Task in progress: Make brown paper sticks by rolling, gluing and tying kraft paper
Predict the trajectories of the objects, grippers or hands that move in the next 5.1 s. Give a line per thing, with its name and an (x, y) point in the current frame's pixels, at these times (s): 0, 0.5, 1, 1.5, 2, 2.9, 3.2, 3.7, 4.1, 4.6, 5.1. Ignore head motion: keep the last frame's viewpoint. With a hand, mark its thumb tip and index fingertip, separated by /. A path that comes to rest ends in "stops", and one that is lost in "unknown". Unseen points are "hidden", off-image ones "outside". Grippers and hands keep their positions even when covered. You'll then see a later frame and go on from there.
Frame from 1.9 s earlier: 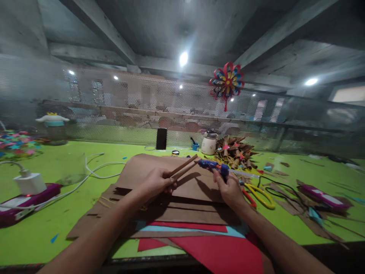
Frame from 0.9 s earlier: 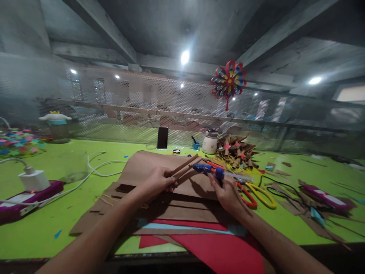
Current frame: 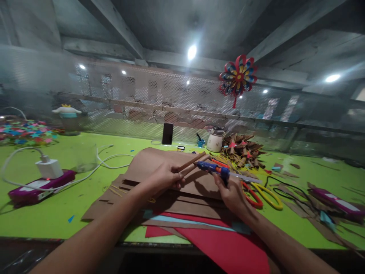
blue hot glue gun: (216, 170) (212, 174) (216, 172) (213, 174) (217, 169) (210, 177) (208, 180) stops
right hand: (213, 177)/(212, 180) (212, 180)/(212, 180) (214, 181)/(213, 180) (214, 180)/(214, 182) (215, 176)/(214, 177) (210, 184)/(209, 181) (209, 186)/(206, 182) (208, 188)/(205, 184) stops

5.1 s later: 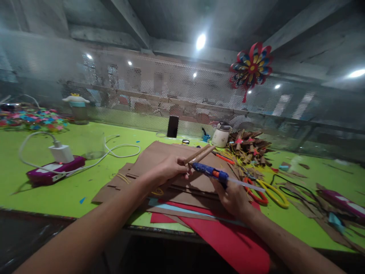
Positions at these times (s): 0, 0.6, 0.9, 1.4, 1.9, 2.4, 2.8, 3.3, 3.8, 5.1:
blue hot glue gun: (213, 173) (214, 172) (220, 166) (225, 160) (227, 159) (231, 156) (233, 155) (224, 160) (222, 166) (215, 176)
folded brown paper stick with yellow string: (196, 157) (196, 156) (195, 156) (195, 156) (195, 155) (194, 155) (194, 155) (193, 156) (189, 149) (199, 149)
left hand: (193, 172)/(196, 172) (193, 171)/(195, 170) (193, 170)/(196, 169) (193, 170)/(196, 168) (193, 169)/(195, 167) (192, 170)/(194, 166) (190, 170)/(191, 169) (189, 169)/(191, 167) (185, 164)/(189, 156) (188, 164)/(196, 154)
right hand: (214, 179)/(212, 178) (215, 178)/(213, 177) (218, 174)/(217, 174) (221, 168)/(221, 171) (223, 167)/(221, 166) (225, 164)/(223, 165) (228, 161)/(226, 162) (221, 167)/(219, 169) (217, 170)/(216, 163) (236, 139)/(227, 133)

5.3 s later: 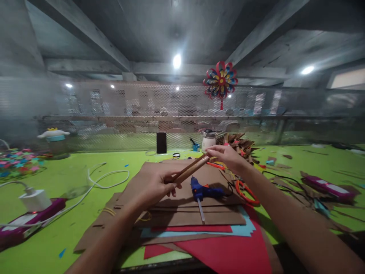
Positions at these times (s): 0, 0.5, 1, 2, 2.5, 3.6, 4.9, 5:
folded brown paper stick with yellow string: (188, 170) (191, 176) (190, 179) (193, 182) (194, 185) (193, 187) (192, 183) (192, 183)
left hand: (179, 187)/(186, 175) (182, 193)/(189, 184) (181, 195)/(188, 184) (188, 199)/(193, 186) (191, 196)/(197, 195) (190, 196)/(196, 185) (187, 191)/(190, 187) (187, 190)/(189, 186)
right hand: (208, 153)/(204, 152) (210, 164)/(208, 164) (210, 167)/(207, 169) (213, 172)/(211, 170) (209, 178)/(206, 176) (207, 187)/(202, 186) stops

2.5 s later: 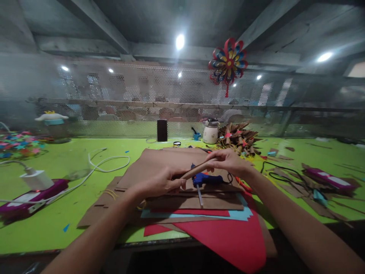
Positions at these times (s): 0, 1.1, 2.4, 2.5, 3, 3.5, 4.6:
folded brown paper stick with yellow string: (193, 171) (192, 174) (191, 170) (191, 170) (190, 168) (189, 168) (192, 161)
left hand: (189, 182)/(196, 181) (188, 182)/(195, 172) (186, 177)/(188, 173) (186, 176)/(187, 173) (184, 172)/(183, 170) (184, 171)/(183, 163) (180, 167)/(182, 163)
right hand: (209, 166)/(205, 164) (206, 174)/(201, 173) (205, 172)/(199, 171) (205, 172)/(201, 170) (206, 170)/(204, 168) (205, 170)/(197, 166) (214, 161)/(212, 158)

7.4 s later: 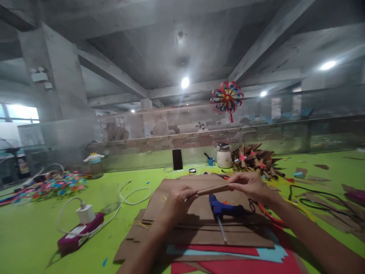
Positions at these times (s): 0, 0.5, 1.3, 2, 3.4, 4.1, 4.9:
left hand: (196, 196)/(199, 193) (196, 196)/(199, 194) (195, 196)/(199, 194) (196, 196)/(199, 193) (203, 198)/(205, 194) (202, 198)/(204, 195) (201, 194)/(204, 183)
right hand: (229, 187)/(229, 187) (230, 186)/(230, 185) (229, 187)/(228, 190) (228, 184)/(228, 187) (222, 197)/(218, 194) (221, 197)/(218, 195) (223, 194)/(221, 193)

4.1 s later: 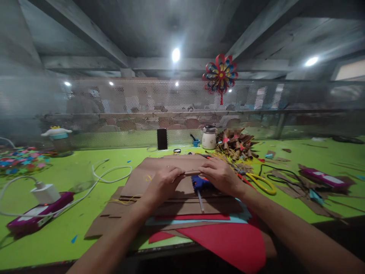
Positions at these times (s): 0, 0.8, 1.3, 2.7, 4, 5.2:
folded brown paper stick with yellow string: (189, 173) (191, 166) (182, 150) (201, 143) (210, 137) (202, 138)
left hand: (183, 176)/(185, 174) (182, 173)/(186, 162) (186, 164)/(193, 164) unknown
right hand: (202, 175)/(199, 173) (204, 172)/(202, 172) (197, 168)/(193, 176) (220, 155)/(218, 151) (226, 152)/(222, 147) (212, 158)/(210, 160)

